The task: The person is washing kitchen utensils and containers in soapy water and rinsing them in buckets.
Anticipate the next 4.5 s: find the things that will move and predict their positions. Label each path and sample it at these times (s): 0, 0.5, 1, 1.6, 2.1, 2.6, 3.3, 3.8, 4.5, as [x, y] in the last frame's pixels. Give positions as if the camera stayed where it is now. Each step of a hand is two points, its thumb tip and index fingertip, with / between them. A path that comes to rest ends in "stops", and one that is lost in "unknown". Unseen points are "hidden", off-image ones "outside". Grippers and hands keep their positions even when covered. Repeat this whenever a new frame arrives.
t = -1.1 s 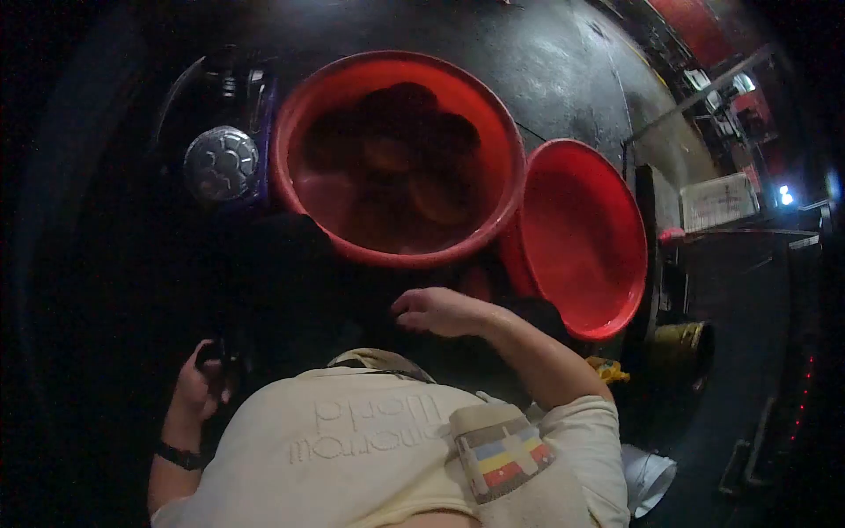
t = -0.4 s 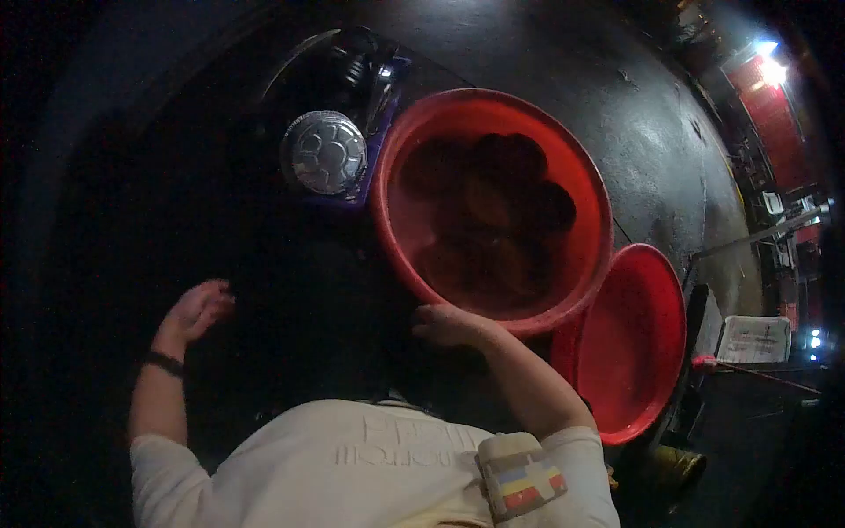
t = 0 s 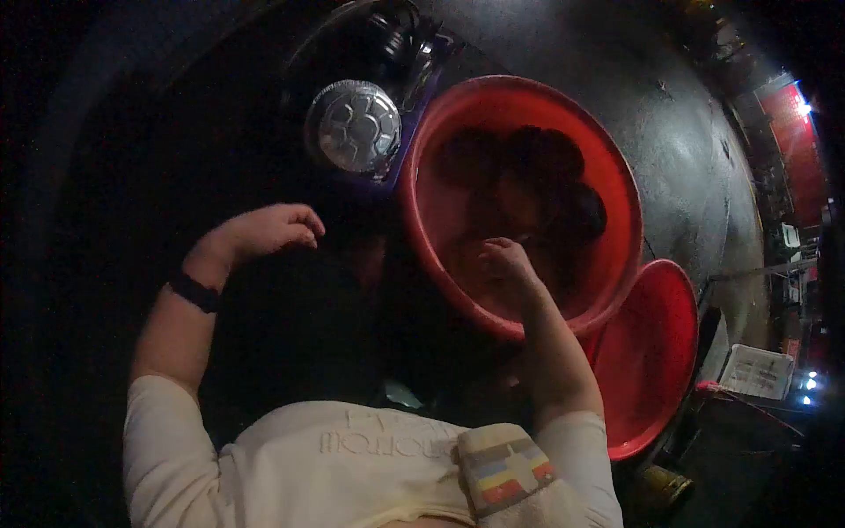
dark brown bowl: [473, 264] [473, 264] [473, 264] [529, 209] [530, 188] [342, 279] hidden hidden hidden
left hand: [309, 236]/[318, 231] [397, 238]/[406, 222] [330, 193]/[337, 191] [277, 187]/[290, 184] [260, 178]/[274, 175] [236, 173]/[251, 167] [287, 201]/[301, 197] [397, 249]/[406, 241] [384, 241]/[391, 237]
right hand: [483, 248]/[477, 248] [504, 275]/[506, 279] [496, 274]/[499, 278] [503, 244]/[505, 245] [472, 231]/[471, 227] [355, 290]/[359, 278] [352, 295]/[352, 278] [552, 257]/[551, 253] [514, 276]/[519, 276]

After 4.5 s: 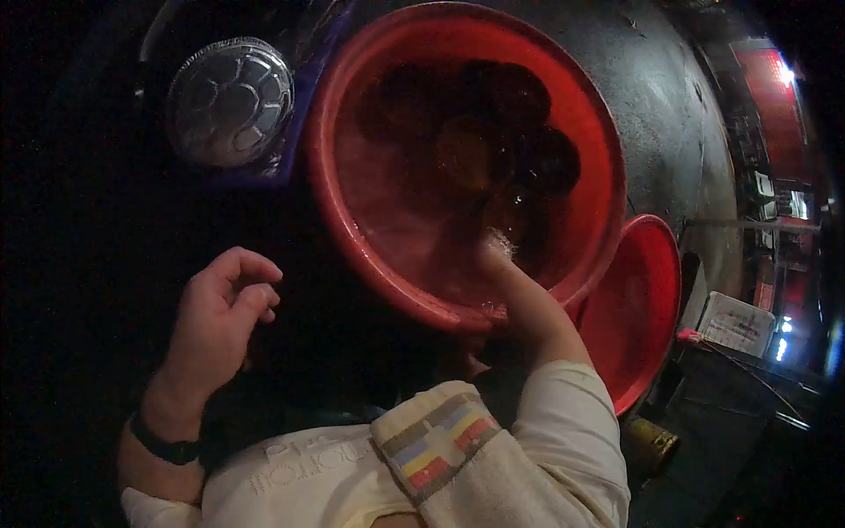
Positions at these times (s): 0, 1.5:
dark brown bowl: [519, 220] [277, 301]
left hand: [264, 289]/[274, 277] [112, 276]/[127, 259]
right hand: [473, 245]/[479, 243] [300, 313]/[297, 306]

